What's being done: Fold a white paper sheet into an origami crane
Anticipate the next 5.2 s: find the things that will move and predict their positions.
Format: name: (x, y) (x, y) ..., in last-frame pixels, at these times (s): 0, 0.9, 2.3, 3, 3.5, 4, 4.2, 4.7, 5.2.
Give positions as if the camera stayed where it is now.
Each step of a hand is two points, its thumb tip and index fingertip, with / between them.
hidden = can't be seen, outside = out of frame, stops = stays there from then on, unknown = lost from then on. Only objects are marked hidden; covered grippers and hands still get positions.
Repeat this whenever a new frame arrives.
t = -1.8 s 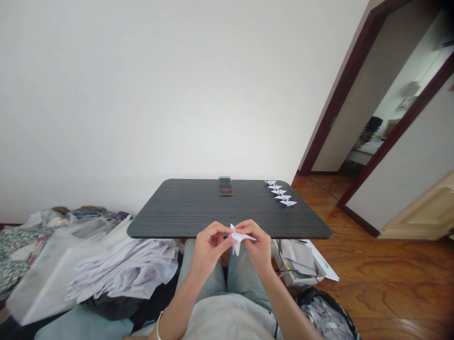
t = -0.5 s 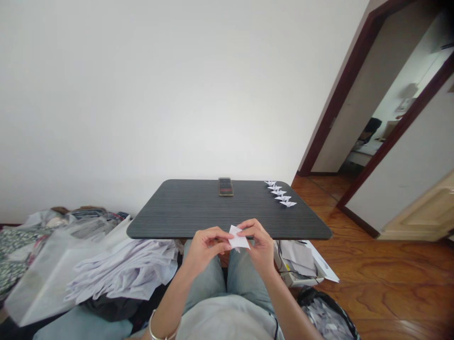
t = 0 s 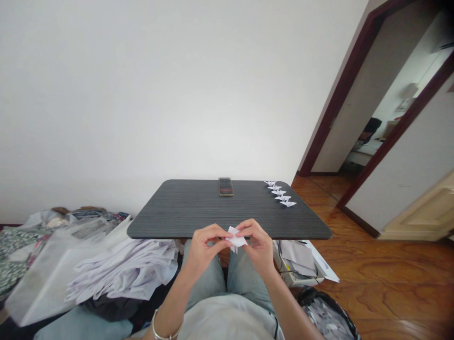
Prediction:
left hand: (232, 242)/(235, 238) (231, 236)/(230, 238) (224, 226)/(223, 231) (230, 235)/(229, 236) (231, 238)/(229, 237) (225, 228)/(227, 228) (229, 232)/(226, 242) (224, 229)/(225, 240) (228, 232)/(226, 240)

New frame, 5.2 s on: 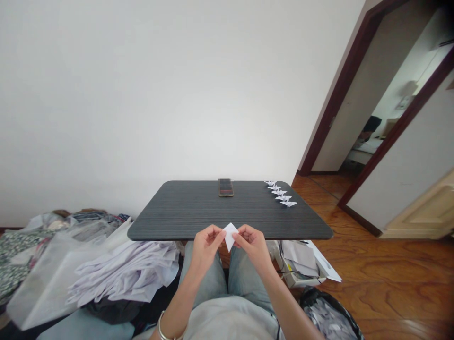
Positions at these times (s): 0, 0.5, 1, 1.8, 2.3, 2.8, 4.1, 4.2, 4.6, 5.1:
left hand: (228, 232)/(226, 240) (231, 236)/(227, 244) (232, 240)/(231, 246) (231, 236)/(224, 250) (230, 237)/(234, 232) (229, 236)/(229, 237) (229, 231)/(226, 227) (228, 232)/(226, 230) (224, 233)/(224, 235) (226, 236)/(227, 238)
right hand: (232, 233)/(236, 241) (234, 230)/(238, 240) (235, 229)/(238, 238) (235, 229)/(239, 241) (235, 229)/(238, 239) (239, 226)/(238, 235) (232, 233)/(237, 228) (232, 232)/(236, 231) (233, 234)/(233, 233) (233, 234)/(232, 230)

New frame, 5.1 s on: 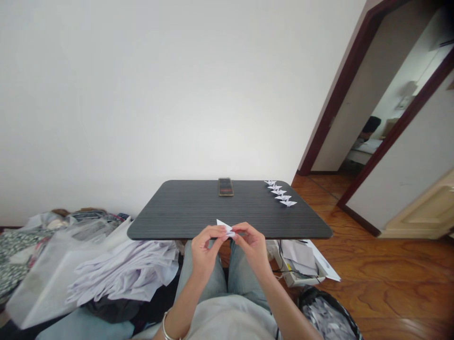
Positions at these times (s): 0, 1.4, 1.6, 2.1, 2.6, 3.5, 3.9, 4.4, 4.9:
white origami paper: (226, 230) (237, 232) (238, 234) (237, 234) (232, 238) (231, 237) stops
left hand: (225, 236)/(227, 238) (228, 237)/(230, 237) (229, 238)/(234, 240) (229, 238)/(232, 241) (234, 237)/(230, 247) (232, 237)/(229, 246) stops
right hand: (233, 234)/(232, 230) (235, 234)/(233, 232) (236, 233)/(236, 236) (241, 232)/(239, 235) (240, 228)/(238, 226) (240, 226)/(239, 232) stops

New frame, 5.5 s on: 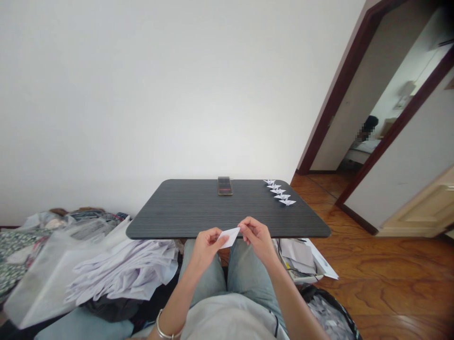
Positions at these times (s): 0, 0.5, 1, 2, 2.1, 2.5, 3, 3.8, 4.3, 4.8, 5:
white origami paper: (228, 237) (229, 237) (229, 237) (228, 235) (227, 235) (227, 233) (229, 229) stops
left hand: (229, 236)/(225, 244) (230, 235)/(226, 242) (230, 236)/(225, 244) (227, 230)/(226, 239) (225, 229)/(224, 239) (219, 223)/(224, 236) (225, 229)/(223, 228) (224, 228)/(227, 234) (227, 230)/(223, 233) (225, 229)/(228, 233) (226, 230)/(228, 233)
right hand: (240, 224)/(239, 230) (241, 223)/(239, 230) (240, 223)/(242, 234) (232, 230)/(235, 239) (231, 231)/(234, 240) (230, 231)/(234, 241) (232, 228)/(234, 237) (234, 226)/(234, 234) (233, 228)/(235, 230) (235, 226)/(236, 229) (234, 226)/(237, 226)

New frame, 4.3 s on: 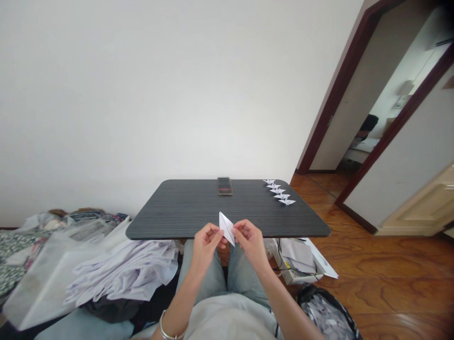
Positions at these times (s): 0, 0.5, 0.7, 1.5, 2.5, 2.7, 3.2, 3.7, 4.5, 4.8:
left hand: (226, 231)/(222, 234) (224, 230)/(227, 234) (225, 231)/(227, 234) (224, 233)/(227, 234) (224, 231)/(211, 215) (224, 233)/(223, 225) (225, 232)/(227, 231) (227, 232)/(229, 233) (222, 235)/(225, 227) (222, 235)/(226, 228)
right hand: (232, 228)/(234, 231) (234, 227)/(235, 230) (233, 227)/(236, 226) (230, 229)/(229, 229) (228, 234)/(225, 231) (226, 234)/(224, 230) (229, 234)/(226, 230) (234, 232)/(229, 233) (234, 234)/(232, 240) (233, 235)/(231, 240)

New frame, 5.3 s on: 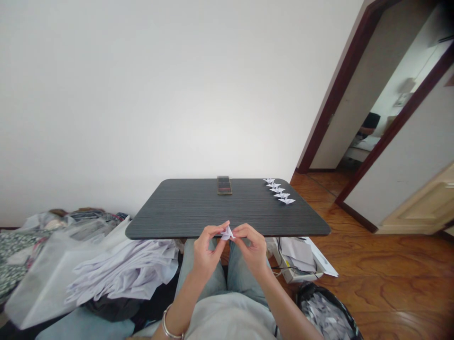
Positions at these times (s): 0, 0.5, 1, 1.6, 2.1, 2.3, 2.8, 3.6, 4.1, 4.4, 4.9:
left hand: (224, 236)/(225, 231) (226, 237)/(229, 232) (226, 236)/(231, 232) (227, 232)/(228, 234) (226, 231)/(226, 236) (222, 228)/(225, 228) (221, 225)/(221, 228) (212, 220)/(219, 221) (220, 224)/(220, 225) (222, 225)/(223, 225) (224, 228)/(219, 221)
right hand: (233, 235)/(232, 241) (233, 234)/(230, 240) (233, 238)/(226, 237) (230, 233)/(232, 235) (228, 233)/(230, 241) (228, 233)/(230, 243) (227, 235)/(229, 244) (227, 236)/(229, 245) (224, 238)/(228, 245) (228, 235)/(232, 247) (230, 233)/(234, 246)

